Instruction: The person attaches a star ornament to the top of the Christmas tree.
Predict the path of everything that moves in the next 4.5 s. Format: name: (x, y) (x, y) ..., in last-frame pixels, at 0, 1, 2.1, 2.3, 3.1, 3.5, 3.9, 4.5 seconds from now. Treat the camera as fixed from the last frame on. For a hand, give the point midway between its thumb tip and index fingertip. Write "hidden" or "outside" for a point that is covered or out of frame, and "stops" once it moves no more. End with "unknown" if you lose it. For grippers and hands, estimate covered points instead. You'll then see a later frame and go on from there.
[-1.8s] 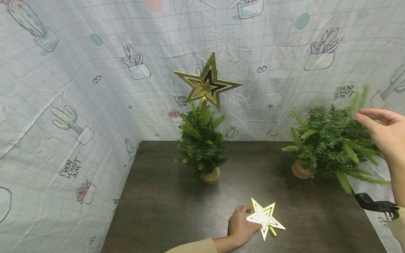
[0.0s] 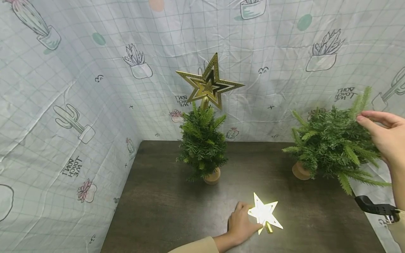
small gold star tree topper: (263, 213) (264, 214) (260, 195) (259, 193) (256, 180) (255, 176) (253, 172) (255, 168)
bushy mini Christmas tree with long light-green sprigs: (330, 143) (330, 143) (331, 144) (332, 144) (321, 144) (313, 143) (307, 144) (293, 147)
left hand: (265, 214) (264, 213) (260, 194) (258, 191) (254, 180) (253, 176) (251, 173) (251, 171)
right hand: (365, 114) (367, 115) (366, 116) (365, 116) (355, 116) (343, 116) (332, 119) (317, 122)

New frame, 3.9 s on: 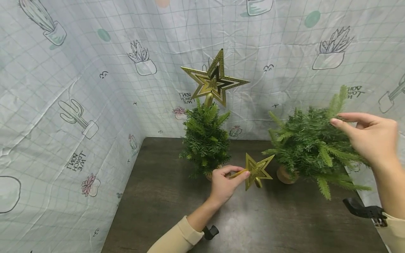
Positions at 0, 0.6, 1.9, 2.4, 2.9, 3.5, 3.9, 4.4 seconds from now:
small gold star tree topper: (256, 170) (259, 167) (254, 161) (254, 160) (256, 159) (256, 156) (258, 154) (260, 153)
bushy mini Christmas tree with long light-green sprigs: (312, 143) (297, 145) (278, 149) (279, 151) (284, 153) stops
left hand: (254, 171) (254, 169) (250, 164) (250, 163) (251, 162) (252, 159) (253, 157) (255, 156)
right hand: (338, 118) (323, 121) (299, 127) (300, 129) (303, 132) (317, 127) (336, 125) (346, 131)

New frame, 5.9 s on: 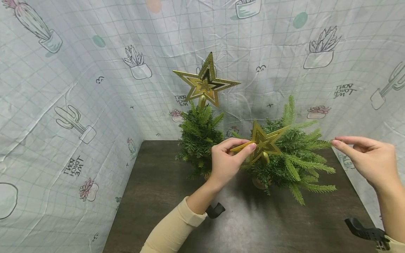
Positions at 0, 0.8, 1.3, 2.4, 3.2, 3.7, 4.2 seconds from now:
small gold star tree topper: (264, 142) (273, 132) (281, 124) (303, 106) (305, 110) (306, 113) (307, 114)
left hand: (260, 144) (268, 133) (276, 125) (297, 108) (300, 111) (301, 113) (302, 114)

